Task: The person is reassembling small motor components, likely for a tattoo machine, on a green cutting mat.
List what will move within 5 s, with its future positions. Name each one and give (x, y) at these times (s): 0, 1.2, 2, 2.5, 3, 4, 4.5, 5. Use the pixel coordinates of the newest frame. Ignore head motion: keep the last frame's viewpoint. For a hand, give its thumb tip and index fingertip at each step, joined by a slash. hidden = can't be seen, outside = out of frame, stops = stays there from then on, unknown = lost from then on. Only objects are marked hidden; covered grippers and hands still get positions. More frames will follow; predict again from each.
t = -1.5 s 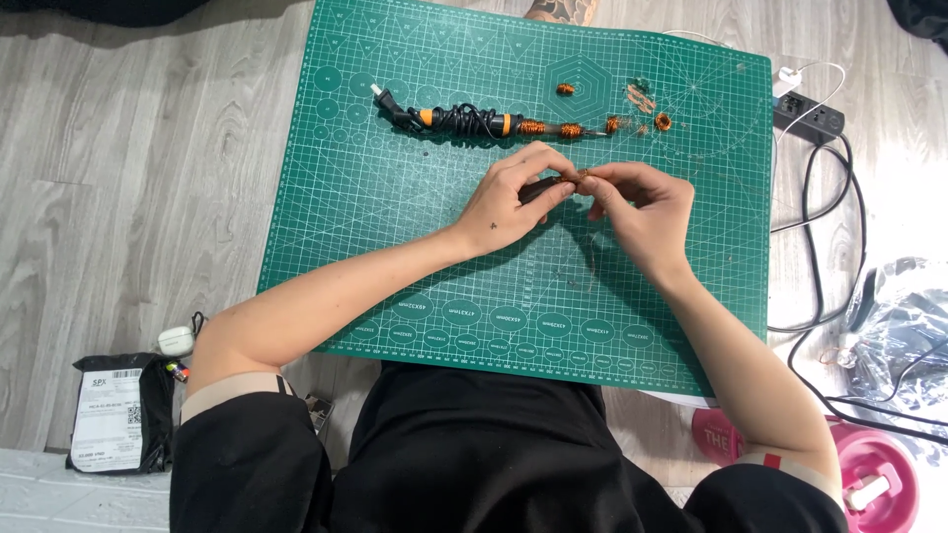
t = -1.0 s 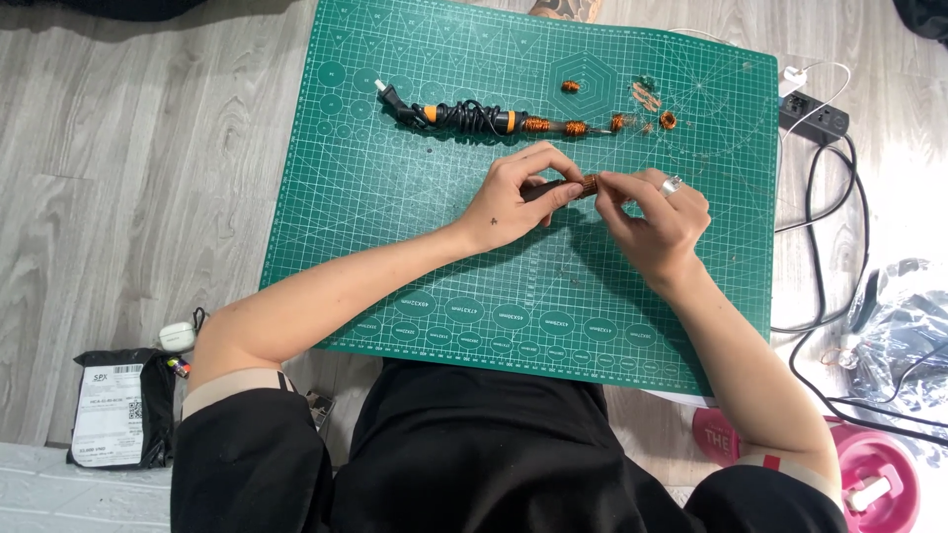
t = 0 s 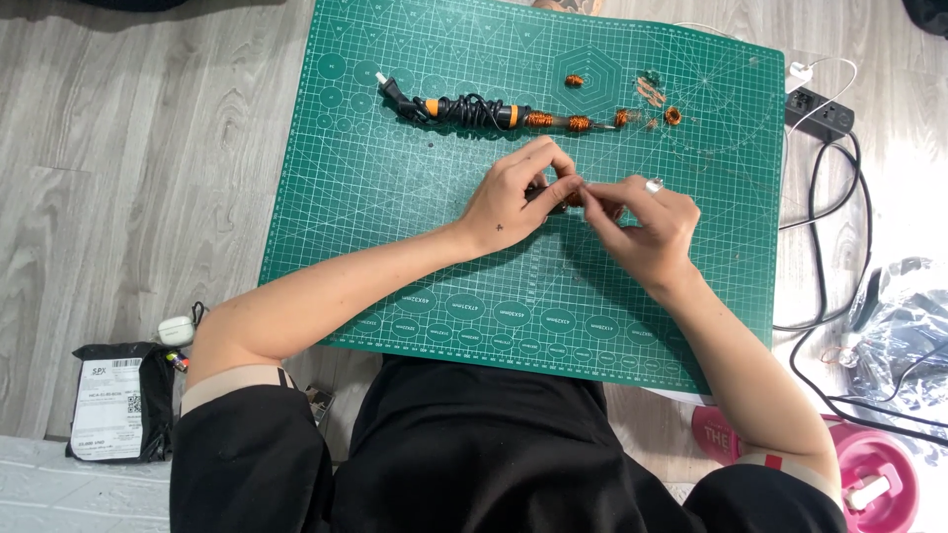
motor armature with copper windings: (554, 197) (562, 216) (560, 209) (559, 210) (560, 217) (559, 229) (559, 220) (557, 206)
left hand: (579, 174)/(576, 183) (578, 184)/(582, 191) (569, 168)/(574, 179) (572, 169)/(574, 179) (574, 176)/(582, 180) (574, 186)/(577, 192) (570, 180)/(566, 179) (552, 170)/(549, 167)
right hand: (590, 187)/(589, 189) (590, 179)/(597, 172) (649, 172)/(615, 177) (598, 187)/(594, 191) (622, 190)/(605, 201) (677, 156)/(674, 149) (751, 140)/(769, 111) (850, 114)/(882, 107)

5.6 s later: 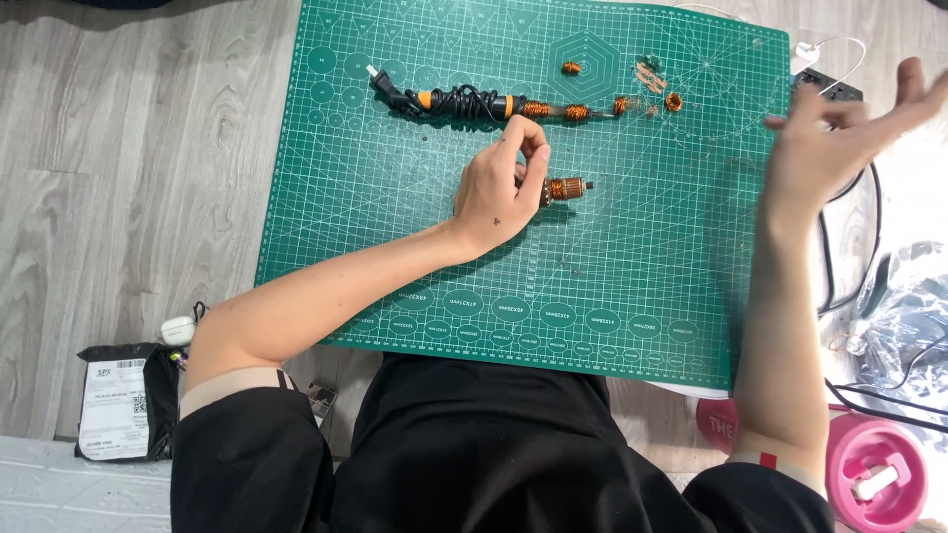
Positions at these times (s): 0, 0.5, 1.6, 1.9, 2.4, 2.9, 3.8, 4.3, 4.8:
motor armature with copper windings: (550, 190) (552, 203) (569, 208) (556, 164) (556, 153) (571, 213) (559, 174) (567, 211) (555, 165)
left hand: (545, 152)/(540, 150) (556, 160)/(555, 168) (580, 220)/(582, 194) (576, 178)/(565, 153) (551, 139)/(572, 137) (570, 232)/(585, 172) (574, 191)/(573, 158) (571, 234)/(586, 173) (572, 182)/(565, 154)
right hand: (809, 91)/outside (604, 167)/(595, 165) (640, 155)/(629, 155) (613, 176)/(611, 180) (603, 171)/(592, 173) (599, 165)/(603, 175) (600, 190)/(594, 193) (595, 175)/(603, 181) (595, 183)/(579, 186)

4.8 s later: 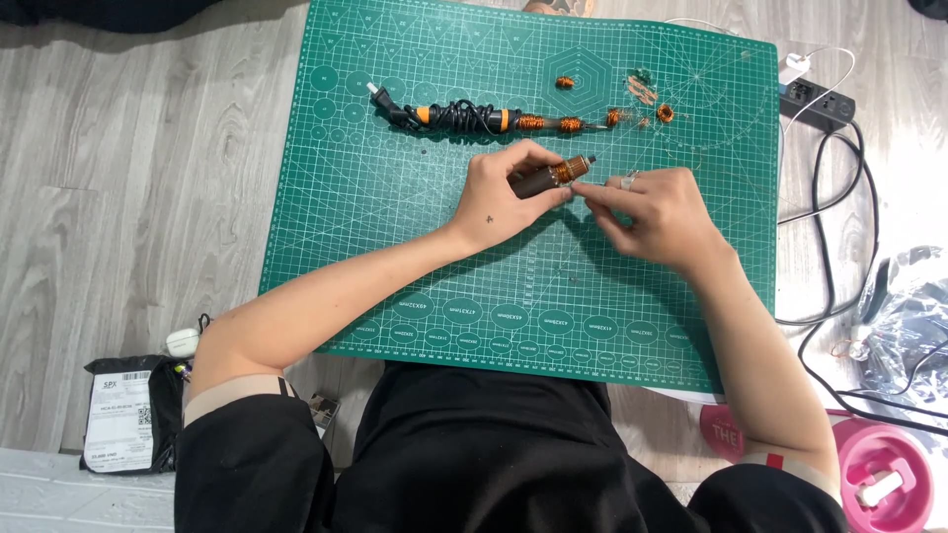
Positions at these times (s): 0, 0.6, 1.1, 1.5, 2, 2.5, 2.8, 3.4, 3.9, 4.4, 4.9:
motor armature with copper windings: (552, 176) (566, 223) (551, 166) (564, 226) (555, 182) (562, 219) (565, 221) (553, 204) (551, 164) (567, 224) (551, 163)
left hand: (569, 193)/(562, 165) (576, 242)/(580, 205) (564, 176)/(559, 152) (568, 240)/(583, 184) (566, 189)/(568, 168) (570, 234)/(576, 203) (569, 233)/(585, 185) (570, 210)/(575, 189) (565, 175)/(555, 148) (570, 237)/(575, 197) (563, 179)/(556, 155)
right hand: (591, 192)/(576, 195) (594, 181)/(595, 180) (590, 194)/(583, 202) (591, 191)/(592, 190) (589, 194)/(590, 204) (591, 203)/(581, 202) (586, 184)/(592, 198) (587, 177)/(593, 203) (586, 194)/(576, 191) (595, 170)/(594, 182) (590, 191)/(582, 203)

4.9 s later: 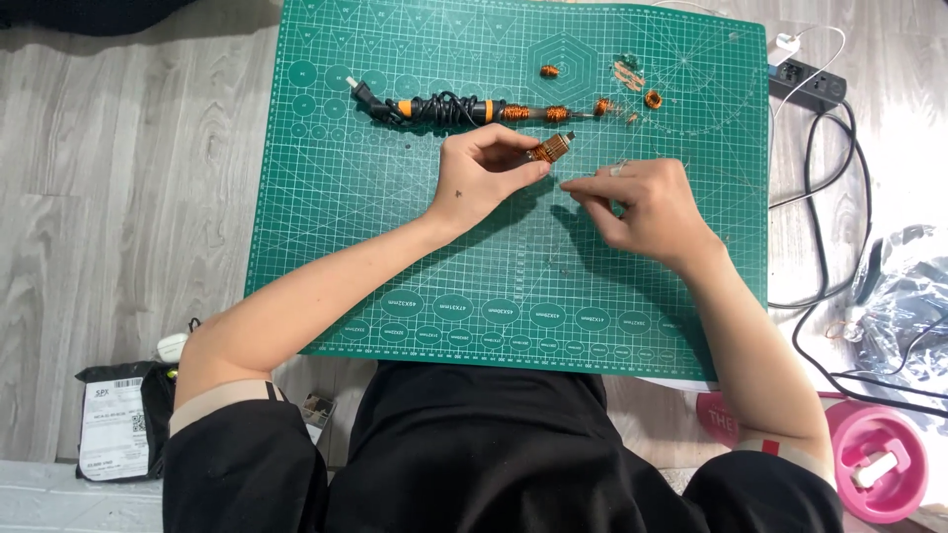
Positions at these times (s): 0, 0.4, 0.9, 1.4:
motor armature with copper windings: (538, 154) (555, 199) (553, 208) (545, 170)
left hand: (550, 171)/(543, 146) (562, 214)/(563, 186) (562, 220)/(561, 175) (554, 167)/(558, 156)
right hand: (578, 182)/(570, 195) (588, 189)/(562, 180) (584, 159)/(576, 177) (579, 174)/(568, 183)

